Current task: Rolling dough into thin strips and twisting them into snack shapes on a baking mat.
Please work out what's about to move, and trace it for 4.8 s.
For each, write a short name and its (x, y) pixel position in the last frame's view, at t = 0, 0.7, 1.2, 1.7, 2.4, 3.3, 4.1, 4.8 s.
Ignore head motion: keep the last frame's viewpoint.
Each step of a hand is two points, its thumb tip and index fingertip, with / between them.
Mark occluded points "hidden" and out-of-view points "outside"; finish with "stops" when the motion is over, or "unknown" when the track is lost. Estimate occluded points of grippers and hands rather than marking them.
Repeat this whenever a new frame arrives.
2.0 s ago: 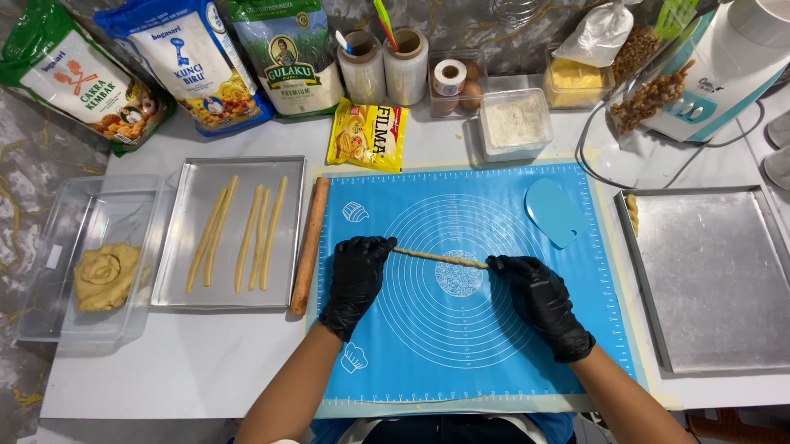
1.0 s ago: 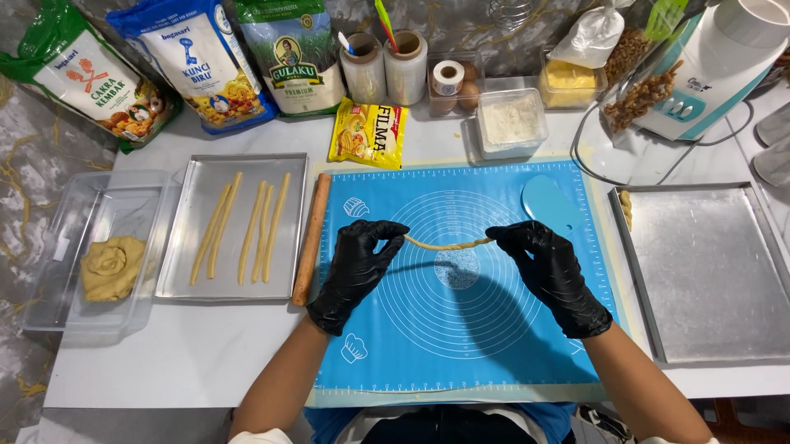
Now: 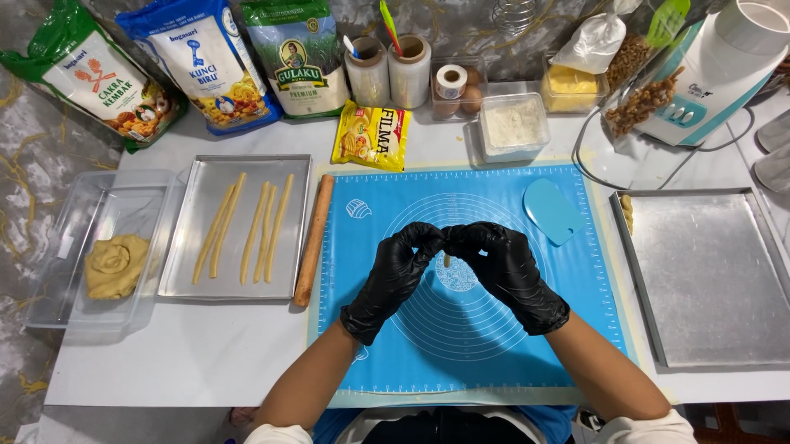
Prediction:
dough strip: (447, 260) (438, 242) (448, 251) (445, 245) (439, 245) (454, 246) (454, 245) (435, 247)
blue plastic dough scraper: (551, 211) (551, 211) (551, 211) (551, 211) (551, 211) (551, 211) (497, 229) (516, 219)
left hand: (441, 242)/(442, 234) (435, 244)/(443, 245) (436, 253)/(440, 232) (421, 247)/(440, 232) (423, 245)/(428, 236) (419, 268)/(457, 248) (427, 259)/(456, 241) (424, 248)/(436, 232)
right hand: (445, 245)/(443, 235) (454, 269)/(443, 265) (465, 251)/(464, 238) (463, 246)/(454, 237) (466, 247)/(461, 242) (467, 241)/(477, 216) (490, 239)/(509, 198) (448, 256)/(449, 229)

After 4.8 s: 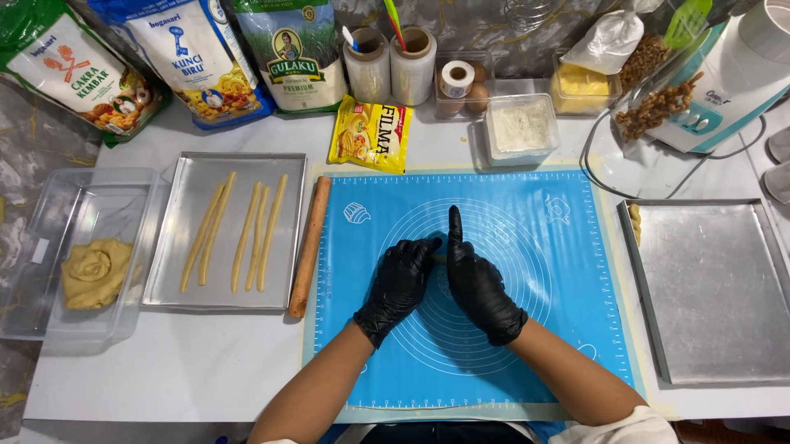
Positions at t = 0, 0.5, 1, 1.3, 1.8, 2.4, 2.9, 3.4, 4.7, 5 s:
dough strip: (439, 258) (442, 258) (431, 259) (432, 260) (590, 278) (665, 225) (655, 227) (671, 221) (648, 220) (655, 221)
blue plastic dough scraper: (523, 229) (533, 221) (544, 218) stops
left hand: (428, 258)/(441, 242) (421, 258)/(434, 251) (420, 265)/(427, 251) (423, 261)/(430, 251) (572, 275)/(580, 266) (679, 214)/(664, 218) (671, 202)/(653, 203) (704, 215)/(676, 224) (647, 212)/(636, 216) (668, 195)/(645, 204)
right hand: (453, 267)/(454, 239) (531, 229)/(553, 194) (451, 260)/(437, 248) (442, 264)/(450, 243) (602, 299)/(596, 292) (665, 239)/(667, 232) (657, 242)/(659, 234) (648, 240)/(653, 231) (635, 241)/(638, 239) (642, 238)/(647, 237)

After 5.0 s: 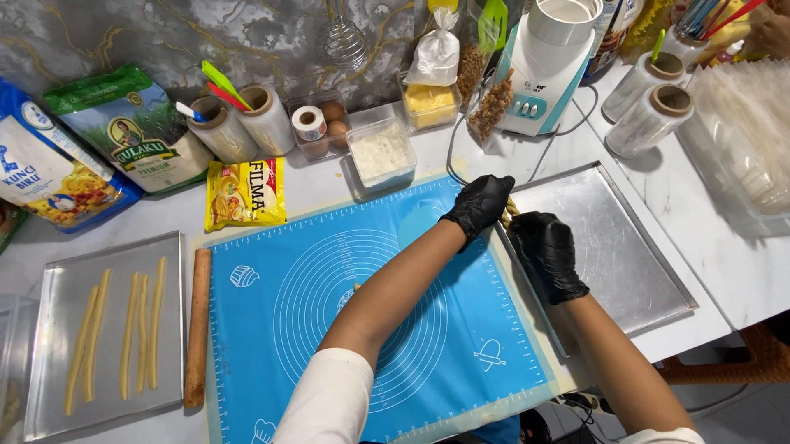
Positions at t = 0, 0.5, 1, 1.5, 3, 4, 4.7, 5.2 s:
blue plastic dough scraper: (421, 222) (421, 222) (421, 222) (421, 222) (416, 244) stops
left hand: (516, 182)/(507, 193) (516, 195)/(506, 197) (333, 256)/(343, 236) (311, 281)/(315, 274) outside outside outside outside
right hand: (509, 226)/(513, 223) (523, 228)/(521, 220) (481, 235)/(492, 219) (401, 264)/(395, 239) (418, 252)/(414, 230) stops

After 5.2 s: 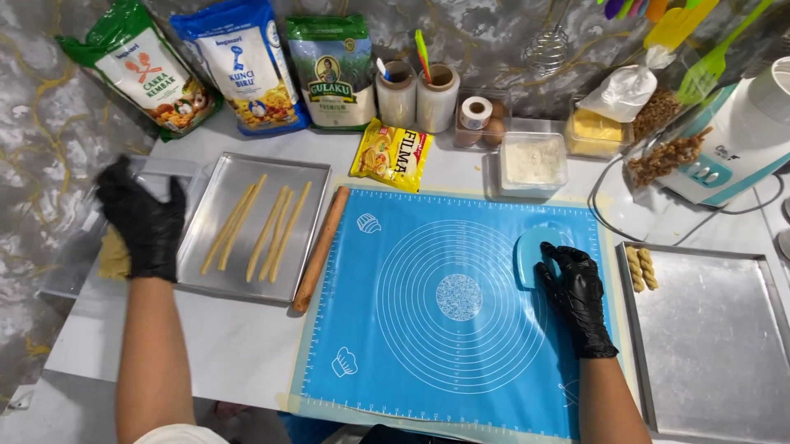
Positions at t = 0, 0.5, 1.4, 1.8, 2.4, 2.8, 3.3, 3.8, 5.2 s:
blue plastic dough scraper: (537, 255) (541, 258) (565, 247) stops
dough strip: (288, 232) (315, 234) (402, 242) (434, 260) (448, 270) (447, 269) (448, 266) stops
left hand: (171, 181)/(126, 158) (308, 195)/(305, 191) (396, 220)/(397, 202) (402, 234)/(402, 226) (403, 261)/(402, 252) (393, 258)/(403, 248) (391, 257)/(400, 251) (388, 255)/(395, 248) (414, 264)/(416, 252)
right hand: (542, 266)/(546, 245) (542, 269)/(547, 250) (485, 268)/(462, 255) (477, 290)/(471, 272) (494, 278)/(493, 265) (499, 286)/(497, 273) (509, 280)/(507, 267) (509, 280)/(507, 262) (495, 279)/(495, 271)

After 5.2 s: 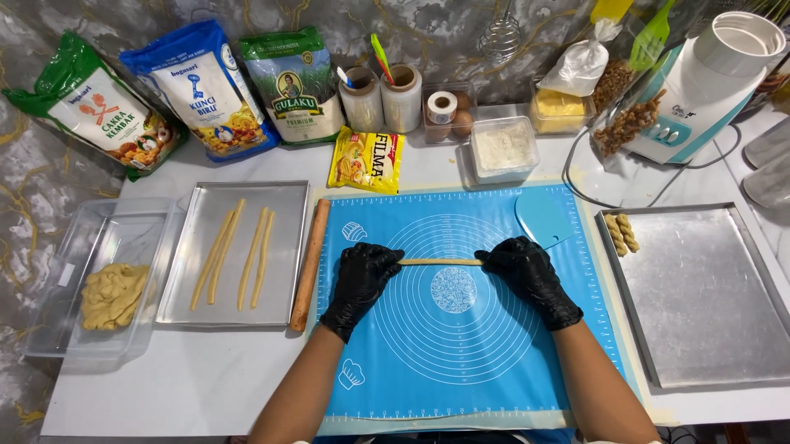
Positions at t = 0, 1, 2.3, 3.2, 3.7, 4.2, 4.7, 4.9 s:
left hand: (401, 265)/(401, 253) (380, 267)/(384, 263) (403, 264)/(393, 231) (379, 240)/(373, 252) (401, 290)/(393, 254) (387, 250)/(394, 250) (385, 272)/(394, 243) (394, 273)/(398, 239)
right hand: (482, 267)/(481, 259) (497, 261)/(495, 258) (452, 289)/(473, 242) (477, 248)/(484, 244) (479, 265)/(471, 239) (490, 265)/(483, 260) (480, 273)/(477, 253) (480, 294)/(477, 275)

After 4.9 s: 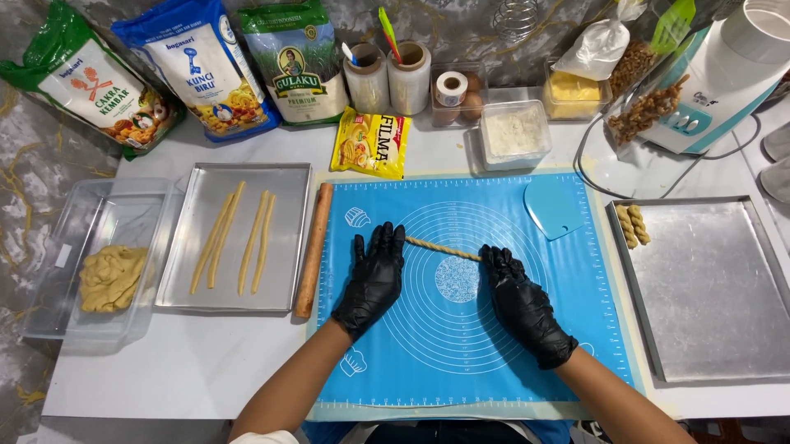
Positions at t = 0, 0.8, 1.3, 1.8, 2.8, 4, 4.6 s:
dough strip: (442, 248) (444, 247) (442, 249) (445, 240) (443, 254) (442, 265) (443, 262)
left hand: (397, 261)/(402, 227) (395, 253)/(406, 223) (393, 254)/(407, 225) (382, 242)/(398, 229) (388, 267)/(398, 234) (383, 244)/(390, 236) (383, 246)/(388, 237)
right hand: (485, 285)/(483, 265) (483, 270)/(486, 259) (475, 280)/(480, 247) (486, 247)/(483, 240) (486, 263)/(488, 260) (502, 291)/(498, 281) (511, 271)/(501, 261)

